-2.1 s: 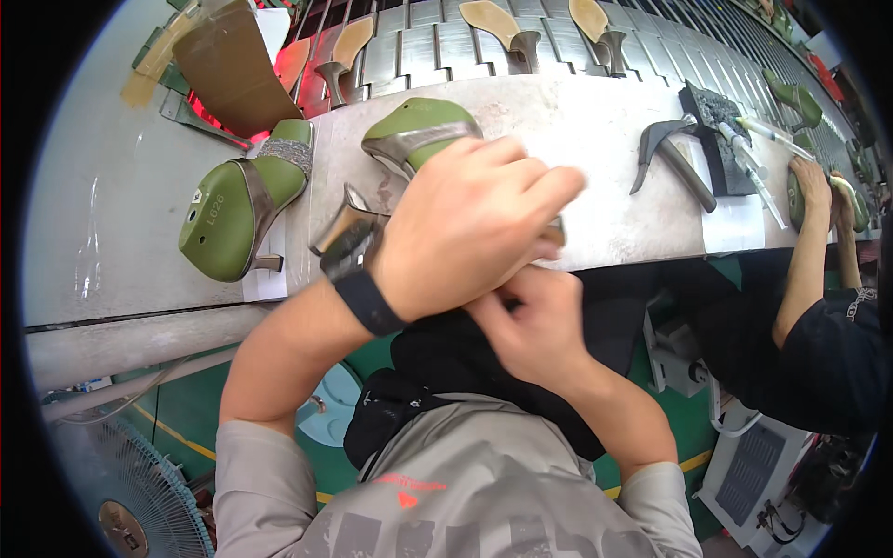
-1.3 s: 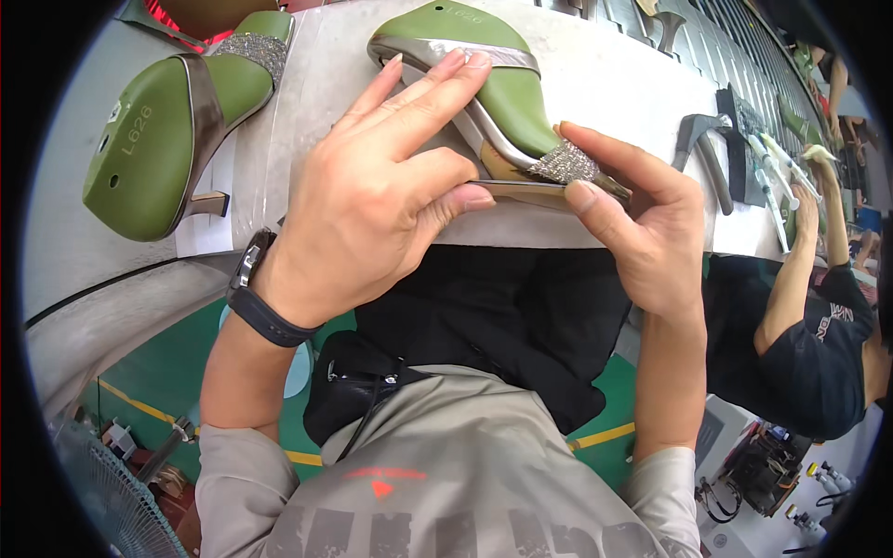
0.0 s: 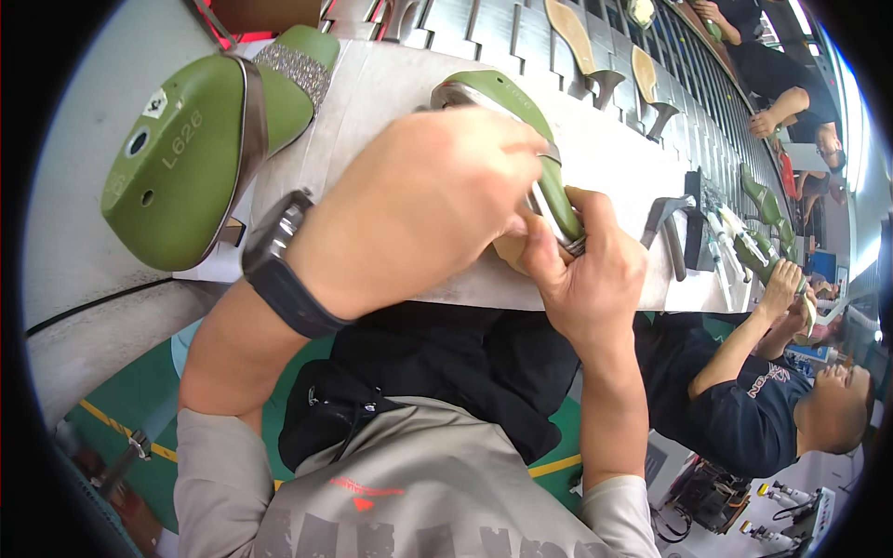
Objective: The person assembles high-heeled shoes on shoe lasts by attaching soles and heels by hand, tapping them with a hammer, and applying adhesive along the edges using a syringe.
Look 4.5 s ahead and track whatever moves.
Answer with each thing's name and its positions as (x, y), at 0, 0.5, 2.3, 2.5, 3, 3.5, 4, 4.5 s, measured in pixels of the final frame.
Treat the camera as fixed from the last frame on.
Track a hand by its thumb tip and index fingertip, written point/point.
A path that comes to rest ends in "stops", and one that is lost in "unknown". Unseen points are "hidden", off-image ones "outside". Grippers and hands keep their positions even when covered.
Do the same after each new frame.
green shoe last with metallic upper and glitter strap: (523, 123) (551, 217) (578, 243) (582, 241) (533, 233) (543, 256) (548, 263) (542, 266)
tan sole with metallic high heel: (513, 244) (603, 219) (580, 274) (577, 272) (530, 256) (586, 256) (586, 263) (588, 265)
left hand: (500, 202)/(503, 176) (570, 127)/(583, 88) (609, 117)/(603, 181) (606, 118)/(598, 181) (560, 105)/(574, 132) (645, 129)/(617, 155) (643, 128)/(620, 164) (669, 156)/(629, 182)
right hand: (527, 215)/(566, 203) (599, 257)/(607, 210) (584, 265)/(616, 238) (582, 265)/(613, 233) (604, 203)/(594, 192) (618, 198)/(634, 209) (594, 277)/(630, 228) (576, 230)/(576, 221)

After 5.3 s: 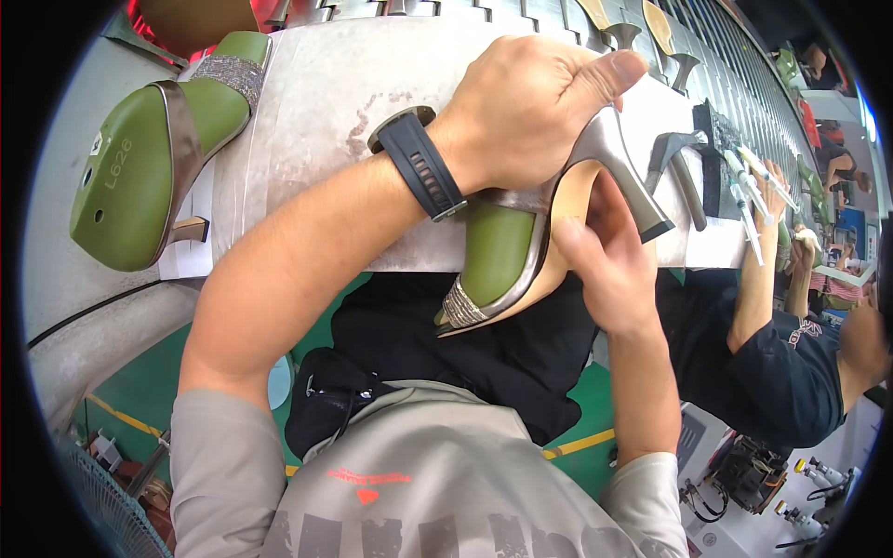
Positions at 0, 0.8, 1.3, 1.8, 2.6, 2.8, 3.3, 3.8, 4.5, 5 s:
green shoe last with metallic upper and glitter strap: (505, 227) (511, 178) (489, 188) (508, 123) (542, 137) (537, 138) (517, 149) (561, 196) (593, 179) (573, 193)
tan sole with metallic high heel: (572, 202) (549, 126) (498, 229) (569, 141) (586, 159) (581, 159) (559, 138) (599, 210) (611, 226) (606, 221)
left hand: (648, 66)/(606, 101) (500, 123)/(462, 40) (488, 263)/(494, 162) (534, 289)/(498, 155) (563, 73)/(583, 126) (562, 83)/(583, 117) (531, 41)/(566, 106) (582, 86)/(573, 154) (627, 135)/(585, 134) (597, 81)/(582, 154)
right hand: (547, 215)/(563, 154) (536, 146)/(565, 105) (500, 241)/(525, 147) (749, 234)/(664, 143) (751, 267)/(642, 304) (741, 280)/(638, 313) (680, 156)/(609, 230) (582, 246)/(534, 167) (572, 250)/(541, 196) (637, 217)/(548, 169)

